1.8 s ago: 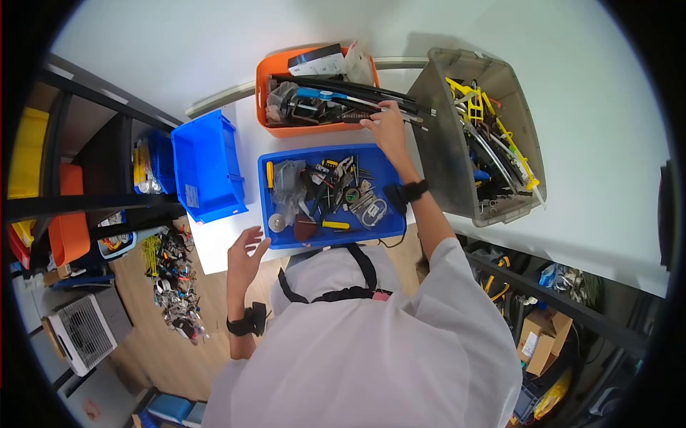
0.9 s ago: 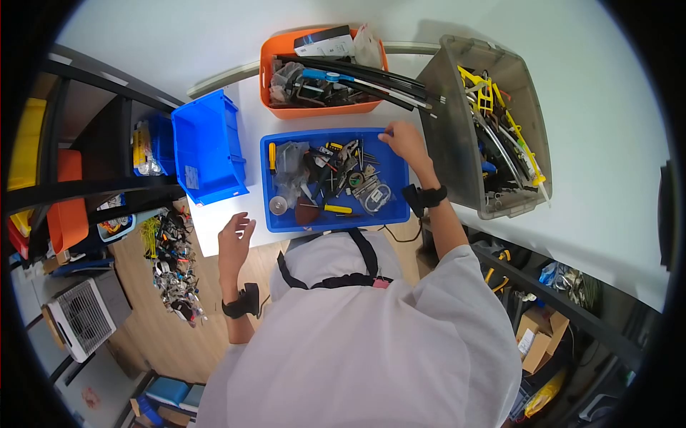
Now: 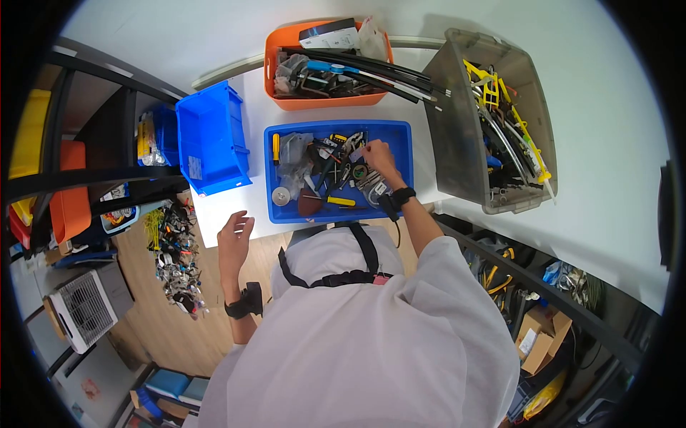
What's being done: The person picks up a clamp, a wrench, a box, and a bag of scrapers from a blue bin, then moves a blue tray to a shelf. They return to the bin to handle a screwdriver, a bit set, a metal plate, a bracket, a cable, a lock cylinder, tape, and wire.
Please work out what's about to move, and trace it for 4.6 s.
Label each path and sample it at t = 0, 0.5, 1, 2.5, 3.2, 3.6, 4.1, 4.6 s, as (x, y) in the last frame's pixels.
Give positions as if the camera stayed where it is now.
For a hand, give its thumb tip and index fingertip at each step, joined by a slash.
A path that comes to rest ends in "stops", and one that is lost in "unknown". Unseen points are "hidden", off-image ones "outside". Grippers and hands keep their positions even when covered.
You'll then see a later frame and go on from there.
flat metal plate with holes: (357, 154) (337, 178) (322, 198) (394, 89) hidden hidden hidden hidden
left hand: (251, 220)/(245, 212) (300, 192)/(303, 183) (305, 209)/(315, 211) (205, 197)/(207, 190) (214, 204)/(218, 199) (221, 199)/(225, 195) (230, 207)/(231, 203) (233, 211)/(235, 206)
right hand: (361, 152)/(366, 152) (351, 170)/(353, 169) (340, 194)/(344, 188) (407, 91)/(407, 94) (368, 87)/(368, 99) (397, 139)/(401, 142) (388, 189)/(393, 179) (387, 187)/(389, 183)

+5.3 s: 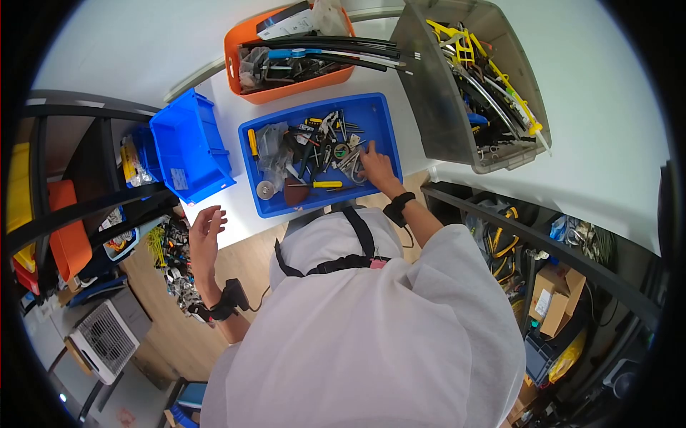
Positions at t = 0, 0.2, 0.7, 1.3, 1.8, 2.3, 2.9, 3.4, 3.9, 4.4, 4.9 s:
small slotted metal bracket: hidden hidden (312, 158) (298, 191) (282, 178) (274, 175) (290, 64) hidden hidden hidden hidden
white cable in clear bag: (359, 170) (359, 170) (359, 170) (359, 170) (359, 170) (359, 170) (359, 170) (359, 170) (359, 170) (358, 165) (330, 144)
left hand: (218, 211)/(219, 207) (217, 212)/(218, 207) (278, 181)/(281, 173) (285, 202)/(291, 196) (270, 190)/(271, 185) (265, 185)/(266, 179) (236, 211)/(235, 200) (221, 212)/(225, 201) (228, 197)/(237, 189) (227, 203)/(237, 196) (274, 188)/(275, 172)
right hand: (364, 174)/(365, 158) (365, 174)/(369, 161) (320, 163)/(326, 153) (322, 196)/(316, 194) (306, 165)/(300, 162) (288, 166)/(286, 162) (292, 62)/(299, 61) (300, 67)/(299, 64) (367, 154)/(374, 152) (363, 158)/(368, 154) (352, 131)/(353, 132)

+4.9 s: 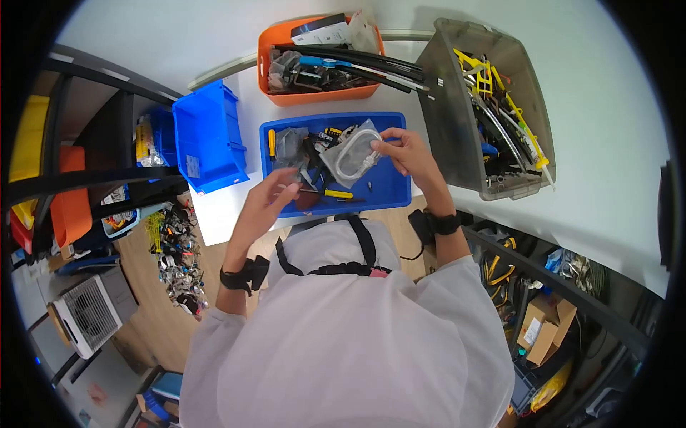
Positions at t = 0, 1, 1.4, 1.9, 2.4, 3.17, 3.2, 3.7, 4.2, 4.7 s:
white cable in clear bag: (353, 154) (259, 218) (263, 222) (285, 184) (334, 157) (371, 74) (368, 74) (343, 77) (343, 77) hidden
left hand: (294, 187)/(296, 172) (251, 210)/(258, 206) (266, 225)/(268, 220) (262, 185)/(259, 173) (297, 172)/(300, 163) (261, 208)/(264, 200) (259, 206)/(262, 198) (218, 196)/(226, 191) (224, 185)/(232, 182) (242, 184)/(248, 181)
right hand: (375, 145)/(376, 146) (327, 198)/(321, 194) (334, 200)/(328, 206) (319, 188)/(318, 169) (360, 152)/(355, 155) (380, 82)/(384, 84) (377, 79)/(382, 79) (358, 85)/(359, 83) (344, 107)/(353, 106) (383, 160)/(389, 160)

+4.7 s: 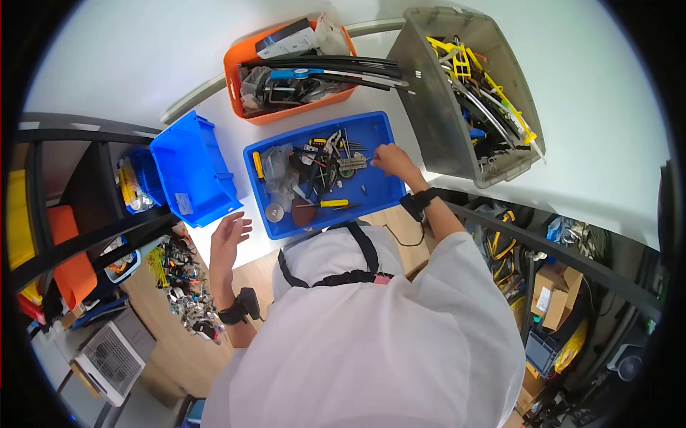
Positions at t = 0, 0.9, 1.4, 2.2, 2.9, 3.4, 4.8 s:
small silver metal cylinder: (363, 189) (357, 196) (355, 238) (309, 126) hidden hidden hidden
left hand: (239, 219)/(244, 213) (306, 217)/(303, 202) (341, 239)/(353, 228) (257, 232)/(244, 215) (240, 238)/(230, 225) (251, 225)/(244, 214) (282, 221)/(274, 205)
right hand: (373, 163)/(378, 162) (362, 200)/(361, 193) (366, 248)/(360, 236) (314, 133)/(315, 136) (312, 100)/(312, 96) (369, 160)/(369, 151) (351, 182)/(345, 186)

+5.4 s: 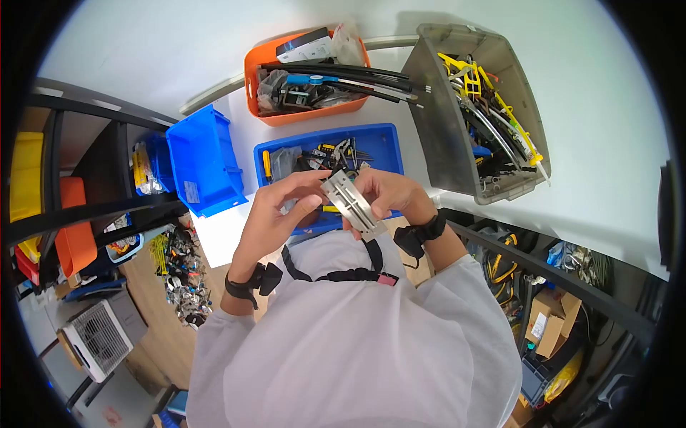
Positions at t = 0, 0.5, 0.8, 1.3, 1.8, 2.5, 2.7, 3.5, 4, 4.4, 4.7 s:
steel hinge: (352, 203) (345, 209) (320, 184) (318, 202) (325, 204) (326, 148) (340, 122) hidden hidden hidden hidden
left hand: (318, 200)/(325, 174) (321, 207)/(323, 185) (301, 195)/(295, 182) (303, 211)/(299, 200) (303, 219)/(295, 209) (271, 192)/(258, 170) (266, 203)/(257, 187) (244, 222)/(239, 211) (256, 217)/(255, 208) (264, 216)/(262, 207) (264, 222)/(262, 214)
right hand: (383, 213)/(346, 219) (372, 220)/(339, 227) (356, 194)/(331, 184) (339, 192)/(337, 185) (347, 183)/(345, 177) (341, 164)/(336, 165) (355, 137)/(353, 138) (344, 102)/(346, 99) (381, 137)/(386, 133) (376, 172)/(375, 160) (377, 172)/(376, 164)

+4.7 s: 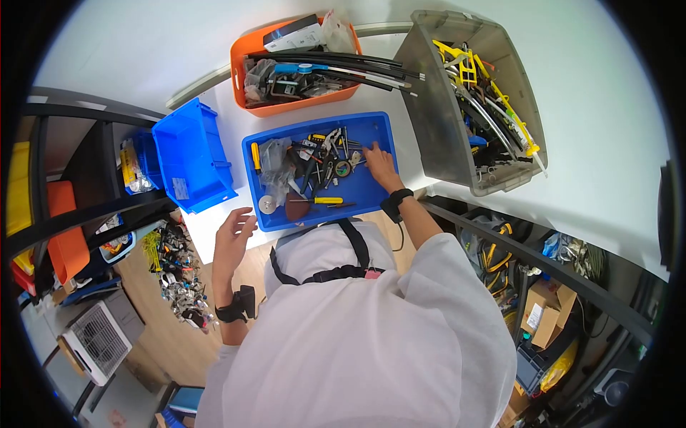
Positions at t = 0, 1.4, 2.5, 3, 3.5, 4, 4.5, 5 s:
silver hex key: hidden (347, 202) (441, 166) (510, 168) (469, 170) hidden hidden hidden
left hand: (254, 219)/(252, 210) (342, 210)/(343, 200) (290, 192)/(297, 183) (296, 191)/(296, 178) (290, 186)/(289, 174) (259, 184)/(261, 174) (252, 209)/(254, 202) (277, 201)/(274, 188)
right hand: (369, 161)/(368, 153) (385, 220)/(378, 221) (472, 186)/(467, 185) (520, 172)/(521, 174) (519, 166)/(524, 170) (424, 155)/(428, 146) (345, 179)/(344, 156) (343, 187)/(337, 164)

